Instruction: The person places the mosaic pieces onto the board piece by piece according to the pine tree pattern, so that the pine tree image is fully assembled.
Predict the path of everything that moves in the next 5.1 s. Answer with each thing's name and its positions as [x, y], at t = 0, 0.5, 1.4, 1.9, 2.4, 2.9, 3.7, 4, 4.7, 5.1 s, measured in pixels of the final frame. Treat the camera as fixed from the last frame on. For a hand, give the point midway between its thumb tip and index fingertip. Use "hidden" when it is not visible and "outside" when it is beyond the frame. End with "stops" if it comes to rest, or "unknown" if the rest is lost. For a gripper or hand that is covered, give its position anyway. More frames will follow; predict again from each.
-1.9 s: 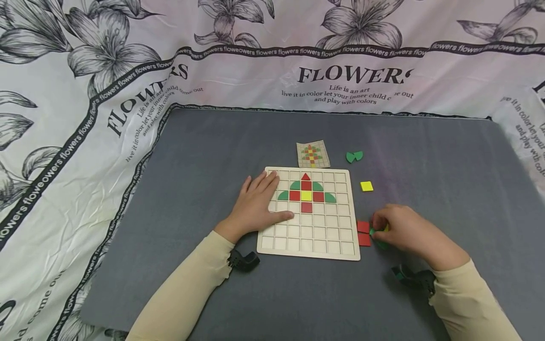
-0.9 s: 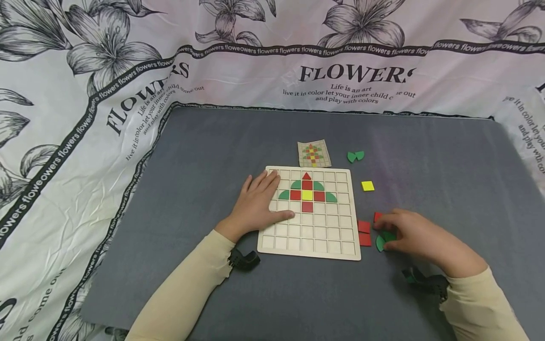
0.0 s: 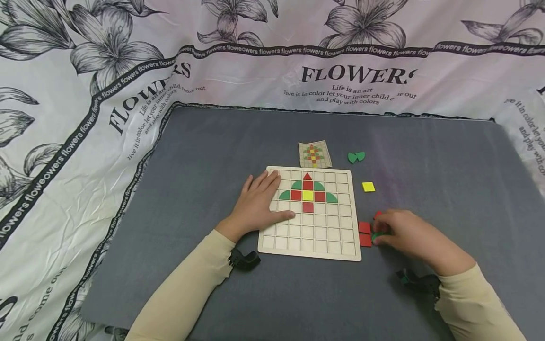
green quarter-circle tile: [376, 237] [357, 217] [305, 204] [297, 206] stops
right hand: [378, 238] [361, 216] [308, 203] [300, 203] [299, 207] [303, 211] [330, 212] [344, 214] [383, 232] [391, 242]

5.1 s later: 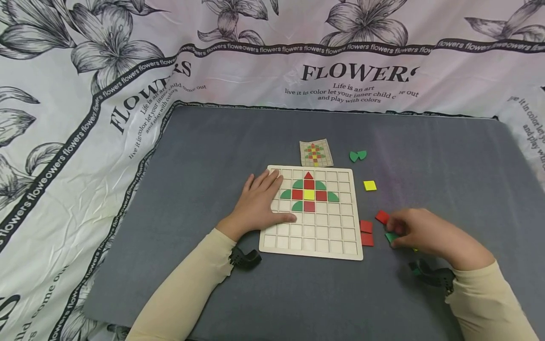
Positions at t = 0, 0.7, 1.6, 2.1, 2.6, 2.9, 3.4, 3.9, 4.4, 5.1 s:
green quarter-circle tile: [391, 238] [378, 229] [336, 209] [320, 206] stops
right hand: [392, 240] [380, 231] [340, 209] [325, 206] [323, 207] [323, 209] [324, 208] [351, 190] [370, 185] [366, 187]

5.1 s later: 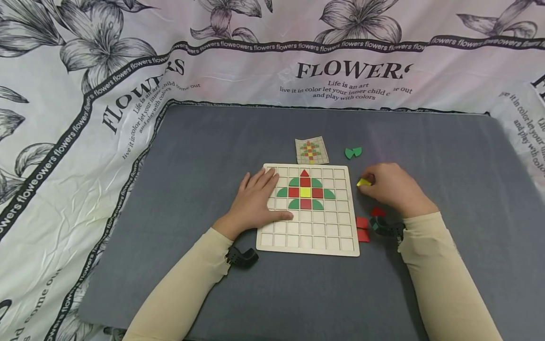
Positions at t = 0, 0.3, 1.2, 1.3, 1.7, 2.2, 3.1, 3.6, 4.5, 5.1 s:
yellow square tile: [364, 183] [342, 190] [306, 216] stops
red square tile: [362, 223] [362, 223] hidden hidden hidden hidden [361, 221] [349, 216] [296, 214] [293, 214]
right hand: [362, 184] [341, 191] [309, 219] [309, 219] [308, 219] [334, 215] [364, 226] [350, 220] [300, 217] [296, 218]

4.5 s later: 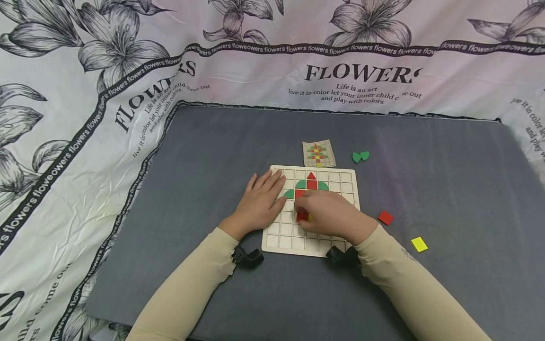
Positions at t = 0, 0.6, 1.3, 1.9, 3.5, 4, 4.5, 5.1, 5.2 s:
red square tile: [386, 218] [386, 218] [386, 218] hidden [339, 213] [326, 217] stops
right hand: [306, 219] [302, 220] [321, 217] [361, 215] [342, 220] [331, 221] [327, 222] [339, 200] [342, 193]

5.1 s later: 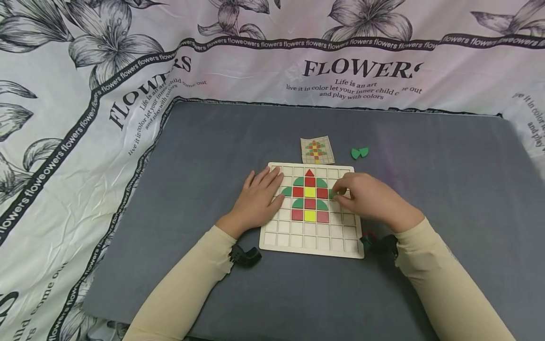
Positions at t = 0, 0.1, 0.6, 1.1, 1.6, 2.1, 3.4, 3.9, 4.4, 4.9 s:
green quarter-circle tile: [355, 153] [355, 153] [355, 156] [354, 158] [354, 156] [354, 160] [299, 198] [285, 212] stops
right hand: [338, 198] [340, 191] [356, 161] [356, 158] [354, 157] [357, 161] [300, 200] [289, 208] stops

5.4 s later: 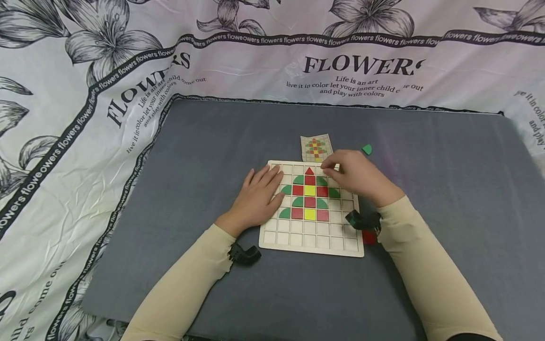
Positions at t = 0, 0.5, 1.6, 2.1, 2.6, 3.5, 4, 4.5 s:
green quarter-circle tile: [367, 150] [367, 150] [370, 155] [365, 166] [351, 182] [336, 216] stops
right hand: [326, 171] [362, 148] [372, 153] [367, 164] [353, 180] [342, 213] [340, 215] [352, 216]

